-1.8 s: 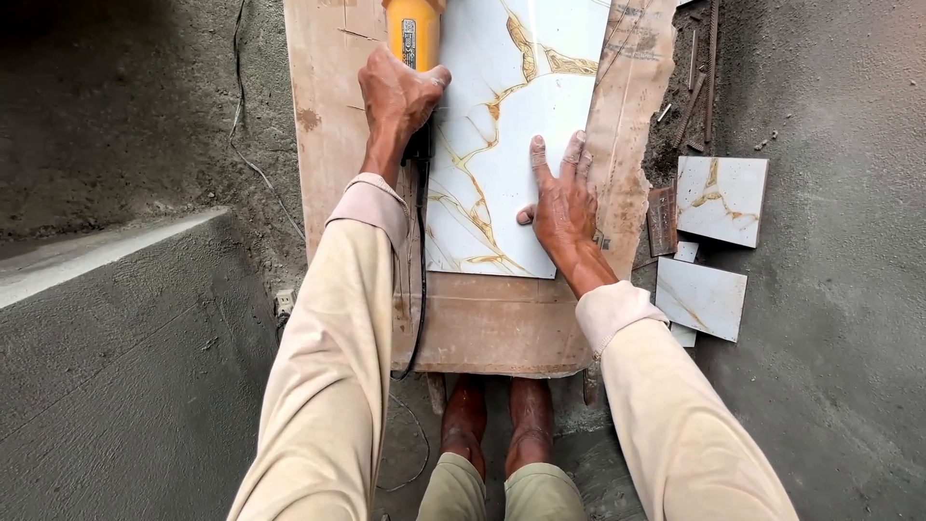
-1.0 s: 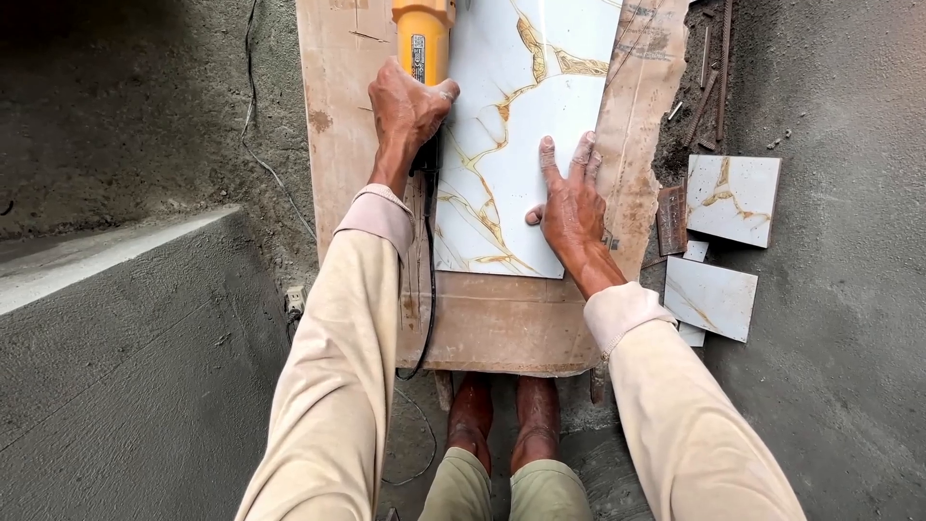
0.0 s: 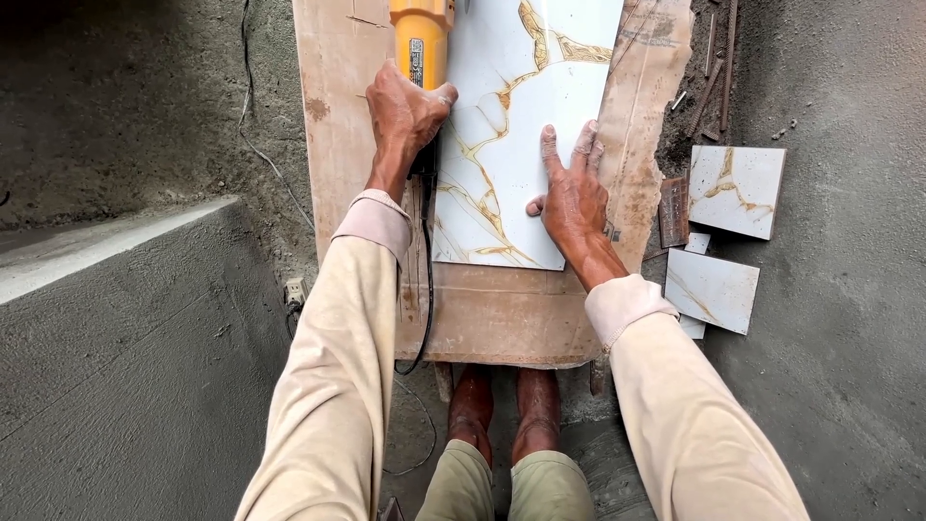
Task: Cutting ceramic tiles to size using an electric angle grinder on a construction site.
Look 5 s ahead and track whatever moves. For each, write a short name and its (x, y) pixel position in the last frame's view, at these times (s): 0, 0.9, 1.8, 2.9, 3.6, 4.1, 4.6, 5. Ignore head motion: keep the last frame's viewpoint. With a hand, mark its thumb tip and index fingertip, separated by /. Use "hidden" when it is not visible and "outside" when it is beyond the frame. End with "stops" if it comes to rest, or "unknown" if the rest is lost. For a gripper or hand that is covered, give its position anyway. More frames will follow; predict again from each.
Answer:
yellow electric angle grinder: (421, 49) (420, 65) (420, 85) (419, 104) (418, 116) (416, 126) (415, 140) (414, 145)
left hand: (446, 90)/(413, 86) (447, 103)/(412, 101) (447, 120)/(411, 118) (446, 139)/(411, 136) (445, 149)/(410, 145) (443, 159)/(409, 155) (441, 173)/(409, 169) (440, 180)/(409, 177)
right hand: (532, 207)/(547, 127) (534, 208)/(547, 128) (533, 206)/(547, 127) (532, 207)/(546, 128) (528, 209)/(545, 129) (519, 252)/(541, 163) stops

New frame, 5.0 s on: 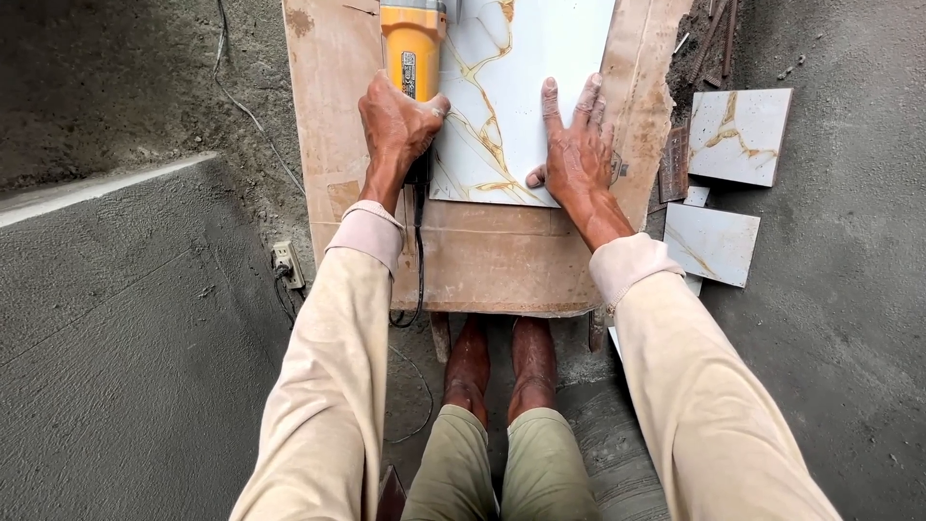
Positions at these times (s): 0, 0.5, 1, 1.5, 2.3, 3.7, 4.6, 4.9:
yellow electric angle grinder: (411, 59) (411, 74) (412, 86) (414, 97) (412, 126) (410, 159) (409, 178) (408, 184)
left hand: (440, 100)/(406, 98) (441, 111)/(406, 109) (442, 122)/(405, 122) (444, 133)/(408, 129) (438, 161)/(406, 163) (437, 191)/(406, 188) (438, 206)/(403, 200) (437, 213)/(402, 209)
right hand: (527, 184)/(550, 81) (530, 182)/(551, 82) (529, 185)/(552, 80) (522, 195)/(552, 109) stops

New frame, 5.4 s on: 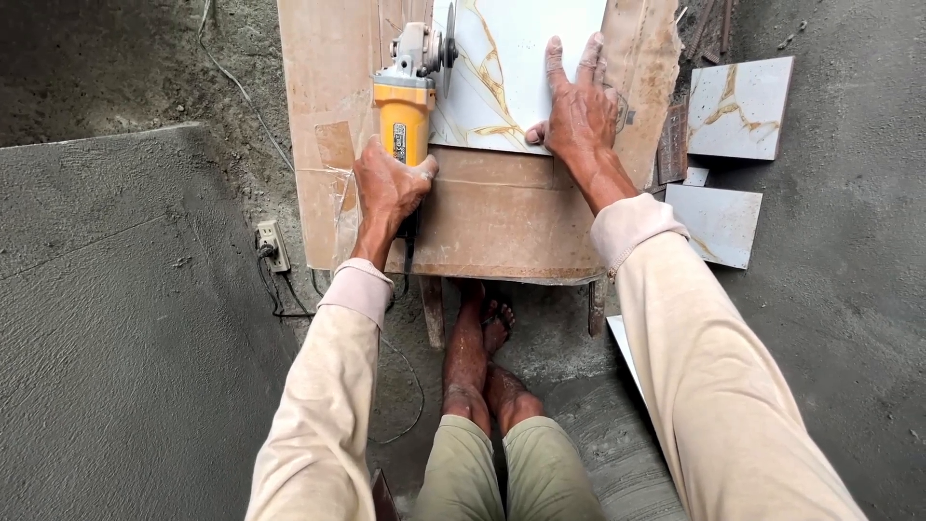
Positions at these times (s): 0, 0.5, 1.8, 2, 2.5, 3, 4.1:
yellow electric angle grinder: (404, 127) (404, 143) (404, 176) (404, 182) (404, 192) (402, 196) (407, 211)
left hand: (434, 161)/(399, 158) (432, 176)/(398, 175) (431, 205)/(397, 202) (431, 211)/(396, 208) (430, 219)/(396, 217) (429, 222)/(395, 221) (432, 235)/(397, 219)
right hand: (525, 138)/(556, 39) (523, 142)/(555, 38) (523, 139)/(555, 38) (522, 141)/(555, 38) (521, 142)/(555, 40) (525, 138)/(555, 39) (546, 112)/(577, 12)

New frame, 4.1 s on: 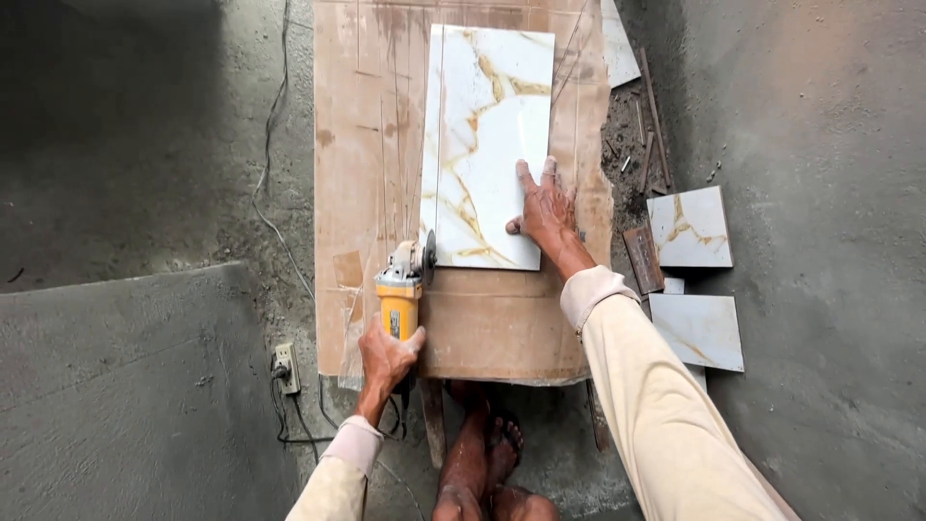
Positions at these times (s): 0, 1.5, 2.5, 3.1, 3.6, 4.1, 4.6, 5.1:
yellow electric angle grinder: (399, 311) (405, 42) (404, 40) (404, 51) (404, 62) (405, 73) (405, 87) (403, 98)
left hand: (420, 329)/(392, 319) (424, 73)/(401, 78) (428, 67)/(395, 71) (425, 83)/(393, 81) (425, 95)/(396, 92) (426, 106)/(396, 102) (433, 113)/(388, 105) (431, 125)/(389, 121)
right hand: (507, 230)/(520, 163) (515, 212)/(522, 139) (509, 207)/(519, 140) stops

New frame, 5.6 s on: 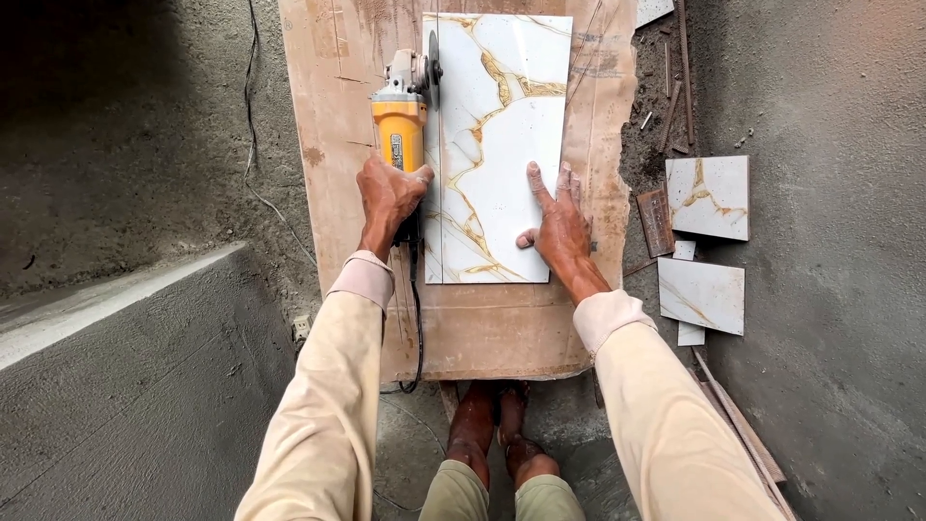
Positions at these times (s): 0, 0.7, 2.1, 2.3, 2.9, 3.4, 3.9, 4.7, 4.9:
yellow electric angle grinder: (401, 136) (399, 153) (400, 179) (400, 186) (399, 202) (399, 208) (400, 220) (402, 227) (403, 229)
left hand: (430, 172)/(389, 161) (430, 187)/(394, 179) (427, 209)/(397, 207) (429, 214)/(397, 213) (428, 232)/(394, 224) (428, 240)/(391, 230) (428, 252)/(395, 242) (430, 255)/(399, 247) (434, 258)/(399, 250)
right hand: (518, 241)/(529, 167) (516, 242)/(528, 166) (514, 243)/(526, 166) (514, 244)/(526, 167) (515, 246)/(525, 169) (515, 247)/(526, 172) (515, 249)/(527, 174) (514, 276)/(527, 203) (514, 277)/(527, 204)

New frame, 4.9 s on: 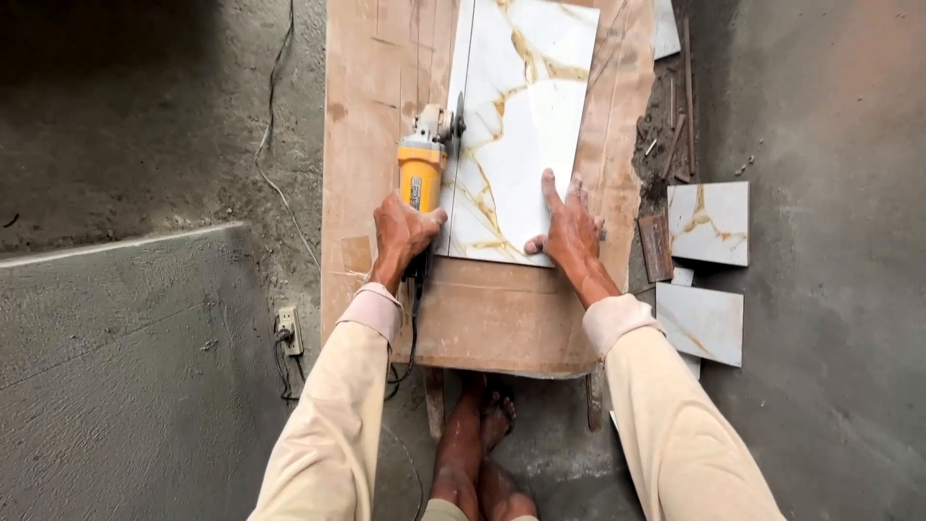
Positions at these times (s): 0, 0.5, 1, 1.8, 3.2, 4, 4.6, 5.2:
yellow electric angle grinder: (420, 179) (420, 186) (419, 196) (417, 213) (413, 241) (413, 246) (412, 255) (412, 260)
left hand: (448, 211)/(411, 205) (443, 218)/(411, 208) (444, 227)/(407, 216) (444, 243)/(402, 229) (436, 269)/(408, 265) (435, 273)/(409, 270) (435, 280)/(407, 279) (434, 285)/(407, 285)

